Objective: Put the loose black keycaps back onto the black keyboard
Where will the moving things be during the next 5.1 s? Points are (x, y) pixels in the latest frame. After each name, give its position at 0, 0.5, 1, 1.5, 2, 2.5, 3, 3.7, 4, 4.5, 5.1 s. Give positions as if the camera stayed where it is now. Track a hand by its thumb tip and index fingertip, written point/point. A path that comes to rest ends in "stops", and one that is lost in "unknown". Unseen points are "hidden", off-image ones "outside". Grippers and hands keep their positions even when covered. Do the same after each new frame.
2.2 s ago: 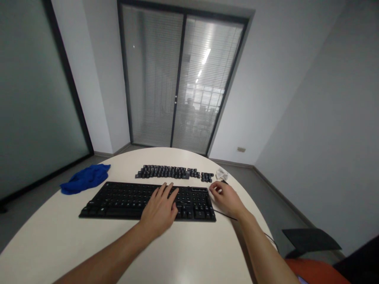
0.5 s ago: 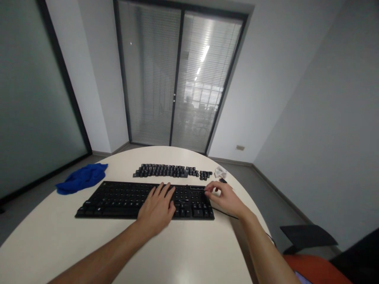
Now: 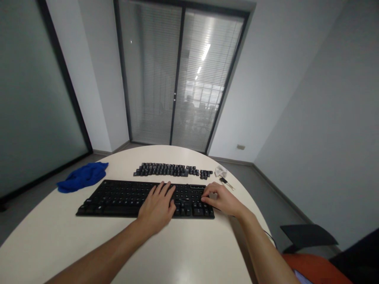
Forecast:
right hand: (202, 199)/(202, 200) (201, 196)/(203, 200) (203, 196)/(203, 200) (204, 197)/(202, 183) (203, 197)/(201, 183) (203, 198)/(201, 183) (202, 200)/(198, 184) (208, 183)/(207, 176) (208, 183)/(207, 174) (209, 183)/(208, 180) (205, 185)/(203, 184)

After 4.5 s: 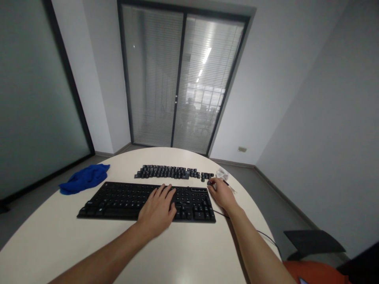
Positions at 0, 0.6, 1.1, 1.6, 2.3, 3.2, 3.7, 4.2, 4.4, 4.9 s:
black keycap: (209, 182) (204, 187) (201, 198) (200, 199) (200, 200) (200, 201) (200, 202) (200, 202) (200, 202) hidden
right hand: (210, 186)/(209, 182) (206, 188)/(204, 187) (201, 201)/(200, 200) (200, 202)/(200, 202) (201, 199)/(198, 190) (199, 200)/(198, 186) (200, 202)/(199, 186) (202, 190)/(200, 185) (207, 183)/(202, 178) (206, 185)/(202, 178)

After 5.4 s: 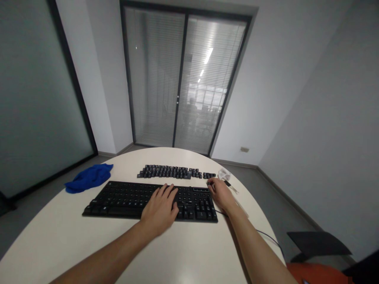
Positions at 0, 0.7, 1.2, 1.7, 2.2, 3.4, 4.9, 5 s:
black keycap: (208, 183) (210, 182) (198, 194) (196, 200) stops
right hand: (210, 186)/(208, 182) (210, 183)/(209, 182) (199, 196)/(198, 195) (196, 200)/(196, 202) (197, 203)/(195, 200) (197, 197)/(195, 198) (195, 199)/(199, 186) (195, 199)/(199, 186)

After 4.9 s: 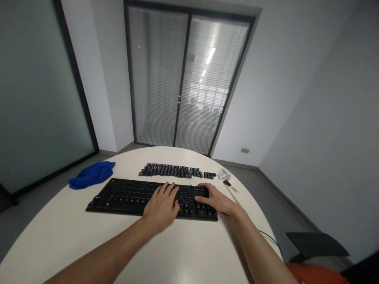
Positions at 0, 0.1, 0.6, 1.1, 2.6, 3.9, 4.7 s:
black keycap: (211, 177) (211, 177) (211, 177) (211, 177) (210, 185) (204, 194) (204, 197)
right hand: (196, 198)/(199, 185) (196, 198)/(199, 185) (196, 200)/(198, 186) (201, 189)/(200, 184) (212, 188)/(208, 184) (209, 200)/(203, 197) (207, 200)/(204, 199)

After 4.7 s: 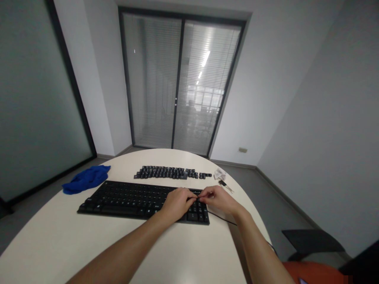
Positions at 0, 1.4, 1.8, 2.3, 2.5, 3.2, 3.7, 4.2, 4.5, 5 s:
black keycap: (204, 177) (204, 177) (204, 177) (204, 177) (204, 177) (205, 178) (207, 181) (199, 187) (195, 192) (194, 194)
left hand: (195, 199)/(198, 199) (206, 224)/(200, 204) (204, 225)/(200, 204) (203, 226)/(199, 206) (204, 221)/(199, 205) (199, 209)/(198, 200) (193, 199)/(197, 196) (189, 193)/(193, 185) (193, 197)/(196, 191) (193, 196)/(195, 194)
right hand: (201, 200)/(198, 200) (200, 197)/(198, 190) (200, 198)/(198, 190) (200, 195)/(197, 191) (205, 187)/(201, 182) (206, 186)/(206, 177) (208, 184)/(206, 180) (199, 188)/(198, 187) (196, 193)/(197, 194) (197, 197)/(195, 196)

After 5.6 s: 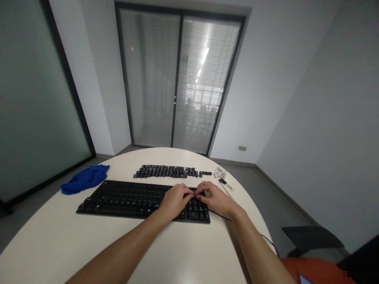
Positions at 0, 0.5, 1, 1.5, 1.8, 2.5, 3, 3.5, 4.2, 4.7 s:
left hand: (192, 195)/(194, 195) (193, 195)/(194, 195) (193, 196)/(194, 196) (193, 196)/(194, 198) (194, 197)/(193, 199) (193, 205)/(195, 203) (194, 201)/(193, 204) (193, 200)/(192, 204) (190, 191)/(192, 195) (190, 190)/(192, 193)
right hand: (198, 197)/(195, 196) (198, 197)/(196, 196) (199, 198)/(196, 197) (198, 199)/(196, 199) (197, 195)/(196, 185) (196, 196)/(195, 188) (197, 198)/(194, 189) (202, 183)/(198, 185) (203, 182)/(201, 174) (205, 181)/(204, 180)

